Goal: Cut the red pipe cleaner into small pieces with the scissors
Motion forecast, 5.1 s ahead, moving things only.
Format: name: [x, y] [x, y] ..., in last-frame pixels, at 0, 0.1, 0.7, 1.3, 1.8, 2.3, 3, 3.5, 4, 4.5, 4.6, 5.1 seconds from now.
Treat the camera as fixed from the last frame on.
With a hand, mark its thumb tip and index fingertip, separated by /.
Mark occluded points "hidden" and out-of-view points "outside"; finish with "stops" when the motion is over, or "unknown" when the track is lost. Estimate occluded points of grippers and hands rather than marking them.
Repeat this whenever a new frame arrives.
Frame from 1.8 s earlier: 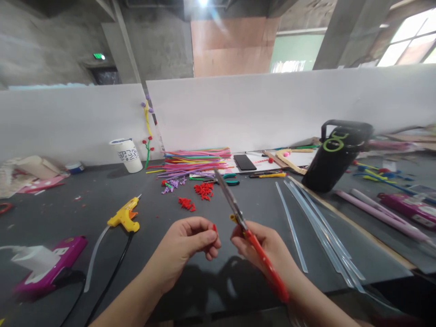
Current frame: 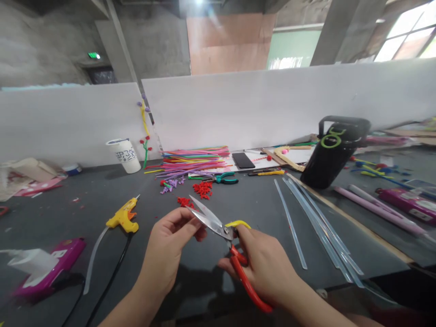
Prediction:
red and yellow handled scissors: [230, 238] [228, 239] [229, 240] [217, 233] outside outside [216, 244] [213, 226] [213, 230] stops
short red pipe cleaner piece: [198, 216] [196, 215] [197, 215] [181, 209] hidden hidden [161, 214] [181, 200] [177, 203] stops
left hand: [201, 220]/[201, 223] [200, 221]/[201, 223] [200, 221]/[203, 222] [182, 215]/[184, 215] unknown
right hand: [218, 262]/[231, 242] [219, 263]/[233, 243] [223, 258]/[236, 248] [213, 250]/[223, 235] unknown

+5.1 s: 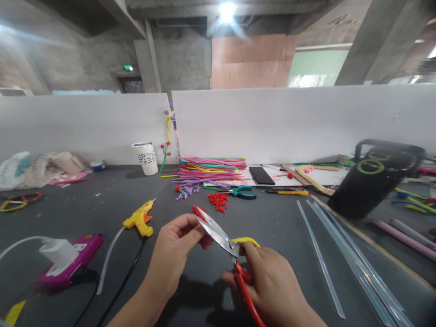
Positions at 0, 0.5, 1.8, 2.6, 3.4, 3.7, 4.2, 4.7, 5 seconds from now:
red and yellow handled scissors: [234, 252] [234, 253] [236, 257] [247, 229] [246, 239] [242, 243] [247, 245] [240, 261] [241, 263]
short red pipe cleaner piece: [202, 218] [201, 218] [201, 220] [230, 252] [238, 266] [238, 268] [231, 254] [211, 229] [210, 229]
left hand: [208, 227]/[210, 230] [206, 227]/[208, 232] [206, 229]/[207, 234] [235, 262]/[235, 268] [238, 271]/[240, 274] [240, 273]/[242, 276] [233, 256]/[234, 258] [211, 236]/[213, 236] [212, 236]/[214, 238]
right hand: [227, 272]/[243, 264] [226, 275]/[243, 266] [226, 275]/[245, 271] [235, 249]/[234, 254] [247, 263]/[244, 263] [246, 266]/[245, 268] [238, 259]/[248, 262] [230, 284]/[243, 268] [235, 280]/[246, 275]

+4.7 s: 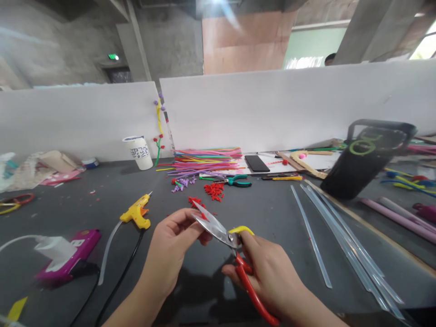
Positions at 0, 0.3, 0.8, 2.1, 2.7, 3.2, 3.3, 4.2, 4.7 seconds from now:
red and yellow handled scissors: [234, 245] [235, 247] [236, 247] [249, 216] [243, 228] [244, 225] [247, 216] [250, 214] [253, 207]
short red pipe cleaner piece: [204, 217] [203, 217] [203, 217] [229, 247] [235, 255] [235, 248] [231, 242] [199, 203] hidden
left hand: [204, 223]/[206, 223] [205, 223]/[207, 225] [204, 223]/[208, 225] [232, 250]/[232, 254] [237, 250]/[241, 266] [236, 246]/[237, 254] [235, 246]/[235, 252] [201, 205]/[200, 199] [215, 202]/[215, 199]
right hand: [226, 266]/[238, 252] [230, 263]/[241, 258] [229, 262]/[240, 258] [236, 237]/[233, 238] [238, 248]/[241, 253] [236, 242]/[238, 245] [237, 234]/[238, 240] [243, 224]/[246, 229] [243, 218]/[247, 225]

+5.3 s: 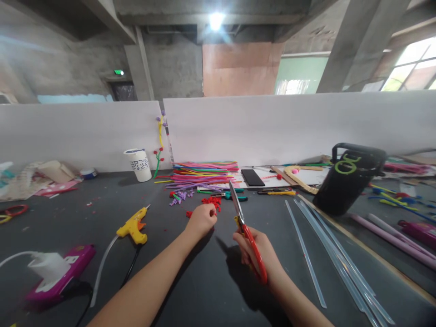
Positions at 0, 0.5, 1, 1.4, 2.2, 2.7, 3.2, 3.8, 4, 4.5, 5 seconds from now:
red and yellow handled scissors: [243, 224] [245, 219] [226, 212] [243, 215] [241, 228] [239, 231] [239, 234] [238, 240] [237, 238] [242, 248] [238, 266]
short red pipe cleaner piece: [215, 212] [217, 210] [221, 218] [218, 209] [224, 241] [226, 247] [227, 252] [229, 258] [227, 258] [213, 242] [202, 239]
left hand: [219, 216]/[219, 210] [218, 207]/[219, 204] [222, 212]/[222, 210] [220, 208]/[220, 208] [221, 237]/[219, 240] [223, 247]/[222, 250] [229, 258]/[229, 259] [231, 263]/[230, 260] [231, 263]/[230, 261] [217, 248]/[215, 248] [205, 247]/[201, 243]
right hand: [233, 234]/[238, 242] [235, 227]/[236, 235] [223, 217]/[223, 214] [230, 220]/[228, 217] [229, 240]/[234, 249] [229, 245]/[231, 251] [234, 252]/[234, 254] [230, 254]/[233, 256] [230, 254]/[232, 256] [229, 268]/[236, 261] [228, 290]/[242, 269]

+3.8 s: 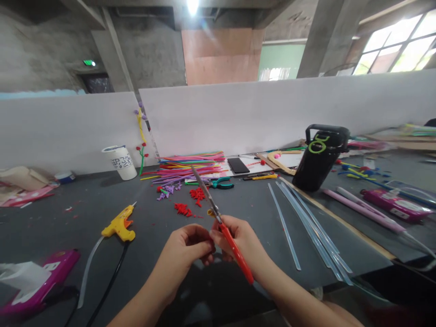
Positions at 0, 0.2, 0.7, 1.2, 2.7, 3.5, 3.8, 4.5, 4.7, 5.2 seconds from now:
red and yellow handled scissors: [221, 223] [219, 222] [224, 229] [221, 247] [220, 250] [222, 247] [230, 227] [227, 229] stops
short red pipe cleaner piece: [213, 241] [211, 240] [194, 228] [181, 225] [177, 226] [183, 229] [200, 235] [216, 249] stops
left hand: [214, 244]/[213, 242] [214, 244]/[213, 243] [198, 233]/[196, 232] [184, 232]/[180, 229] [183, 233]/[180, 230] [187, 233]/[183, 231] [203, 243]/[201, 239] [211, 249]/[214, 250] [214, 257]/[215, 258] [216, 250]/[218, 251]
right hand: [214, 236]/[217, 238] [213, 236]/[215, 238] [211, 249]/[220, 242] [212, 269]/[225, 249] [212, 266]/[227, 254] [215, 258]/[228, 260] [217, 241]/[220, 248] [219, 247]/[219, 249] [220, 246]/[221, 247] [221, 244]/[222, 245]

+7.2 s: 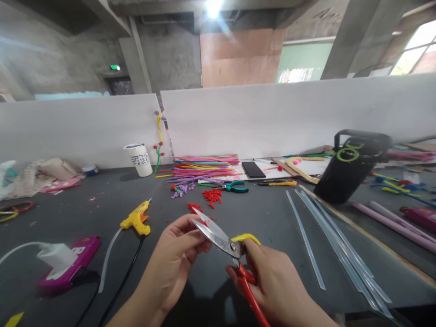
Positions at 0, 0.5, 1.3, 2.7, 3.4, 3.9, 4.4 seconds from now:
red and yellow handled scissors: [236, 254] [237, 256] [236, 256] hidden [241, 233] [240, 234] [239, 245]
short red pipe cleaner piece: [205, 224] [205, 225] [204, 226] [235, 249] [235, 251] [235, 251] [215, 225]
left hand: [208, 230]/[206, 227] [207, 232]/[205, 227] [207, 232]/[205, 228] [236, 258]/[229, 244] [232, 257]/[237, 256] [231, 255]/[237, 258] [213, 227]/[212, 225]

